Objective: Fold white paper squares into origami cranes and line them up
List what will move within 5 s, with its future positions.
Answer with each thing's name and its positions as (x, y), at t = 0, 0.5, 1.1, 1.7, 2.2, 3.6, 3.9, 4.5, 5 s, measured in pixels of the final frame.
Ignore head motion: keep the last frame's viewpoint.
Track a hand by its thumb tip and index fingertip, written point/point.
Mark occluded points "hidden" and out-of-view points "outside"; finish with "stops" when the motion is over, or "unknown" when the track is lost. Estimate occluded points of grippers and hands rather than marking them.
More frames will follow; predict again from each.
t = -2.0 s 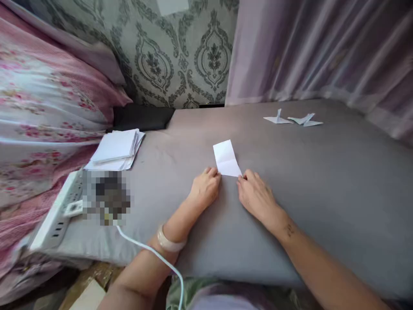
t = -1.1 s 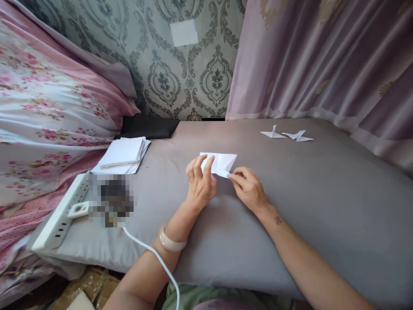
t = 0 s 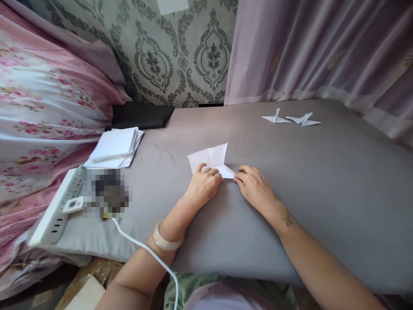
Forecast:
partly folded white paper: (212, 161) (212, 161) (214, 160) (214, 160) (217, 158) stops
left hand: (223, 179)/(219, 181) (223, 174)/(219, 177) (217, 175)/(211, 169) (207, 174)/(214, 174) (219, 170)/(221, 171) (221, 178)/(221, 179) (221, 178)/(222, 182) (225, 183)/(229, 178) (229, 188)/(227, 182)
right hand: (236, 179)/(234, 181) (237, 176)/(235, 179) (236, 179)/(228, 183) (234, 182)/(223, 180) (230, 182)/(221, 178) (230, 172)/(231, 180) (231, 174)/(233, 180) (235, 174)/(237, 180) (235, 178)/(224, 175)

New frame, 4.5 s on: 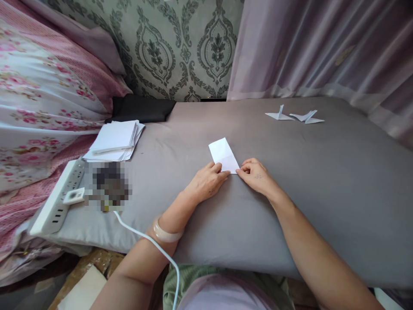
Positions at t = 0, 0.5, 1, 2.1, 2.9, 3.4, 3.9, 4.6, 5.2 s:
partly folded white paper: (223, 156) (223, 155) (225, 156) (223, 155) (217, 158) (209, 154) (208, 160) (209, 159) (212, 160)
left hand: (227, 179)/(230, 173) (231, 183)/(229, 178) (223, 180)/(222, 181) (228, 175)/(220, 172) (214, 170)/(224, 155) (217, 170)/(221, 172) (223, 178)/(220, 182) (218, 173)/(215, 178) (209, 171)/(206, 164)
right hand: (237, 170)/(239, 176) (237, 174)/(226, 171) (228, 184)/(223, 179) (237, 166)/(234, 168) (237, 170)/(226, 169) (242, 167)/(230, 166) (236, 175)/(233, 177) (236, 172)/(234, 175) (233, 171)/(230, 172)

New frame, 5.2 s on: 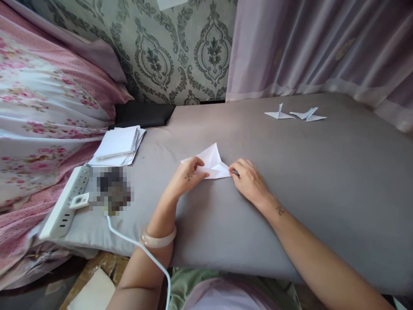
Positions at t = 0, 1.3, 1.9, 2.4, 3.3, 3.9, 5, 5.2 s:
left hand: (207, 173)/(204, 167) (216, 168)/(219, 168) (219, 168)/(221, 170) (221, 169)/(223, 170) (219, 162)/(215, 161) (213, 175)/(216, 179) (217, 177)/(215, 178) (216, 176)/(219, 178)
right hand: (232, 172)/(228, 173) (224, 176)/(220, 177) (220, 175)/(219, 179) (221, 174)/(219, 180) (222, 174)/(222, 183) (224, 176)/(230, 182) (229, 170)/(232, 178) (229, 169)/(233, 175)

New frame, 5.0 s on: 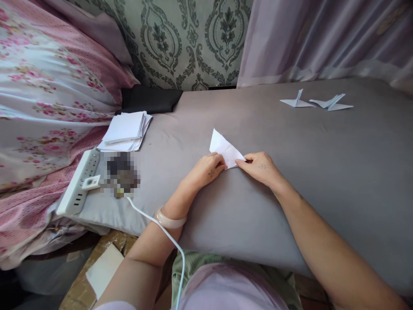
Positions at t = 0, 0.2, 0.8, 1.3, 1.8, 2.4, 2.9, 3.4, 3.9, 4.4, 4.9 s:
left hand: (225, 166)/(224, 168) (225, 165)/(228, 168) (228, 166)/(237, 167) (225, 168)/(242, 167) (227, 169)/(243, 168) (227, 168)/(238, 170) (216, 170)/(224, 176) (203, 153)/(209, 156) (235, 171)/(229, 163) (229, 171)/(226, 174) (229, 165)/(224, 171)
right hand: (238, 160)/(242, 169) (238, 159)/(242, 165) (245, 163)/(246, 167) (251, 164)/(249, 167) (251, 178)/(238, 168) (258, 177)/(246, 167) (260, 171)/(250, 170) (225, 169)/(225, 156) (248, 164)/(238, 162) (251, 170)/(244, 170) (248, 167)/(246, 172)

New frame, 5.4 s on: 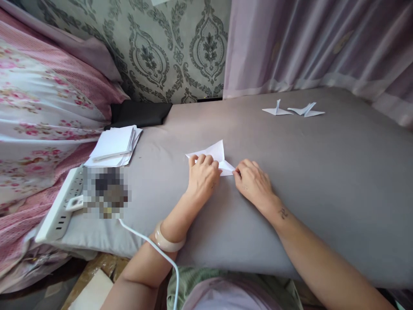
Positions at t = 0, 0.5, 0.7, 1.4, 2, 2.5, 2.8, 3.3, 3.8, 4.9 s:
left hand: (221, 170)/(217, 171) (209, 167)/(207, 165) (210, 167)/(214, 165) (209, 163)/(208, 161) (220, 170)/(226, 166) (223, 171)/(226, 164) (220, 168)/(224, 165) (219, 164)/(222, 165) (222, 161)/(222, 163) (226, 168)/(227, 165)
right hand: (236, 172)/(237, 175) (236, 174)/(228, 177) (235, 174)/(227, 177) (233, 176)/(224, 177) (227, 172)/(226, 176) (229, 172)/(226, 175) (226, 170)/(223, 167) (225, 173)/(221, 165) (227, 166)/(226, 165) (229, 165)/(226, 164)

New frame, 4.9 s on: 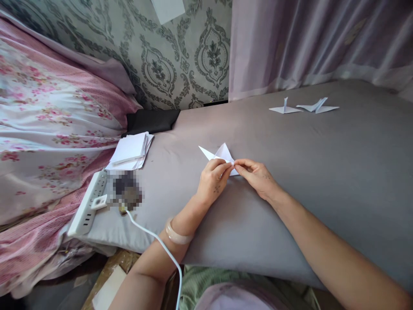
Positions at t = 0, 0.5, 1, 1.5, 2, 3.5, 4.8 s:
left hand: (232, 168)/(233, 165) (232, 168)/(234, 167) (232, 168)/(234, 167) (229, 173)/(225, 170) (233, 170)/(230, 169) (220, 173)/(221, 173) (218, 175)/(222, 176)
right hand: (235, 165)/(232, 165) (234, 167)/(232, 165) (235, 165)/(234, 162) (235, 165)/(236, 164) (234, 165)/(235, 166) (238, 172)/(237, 174) (252, 187)/(238, 184)

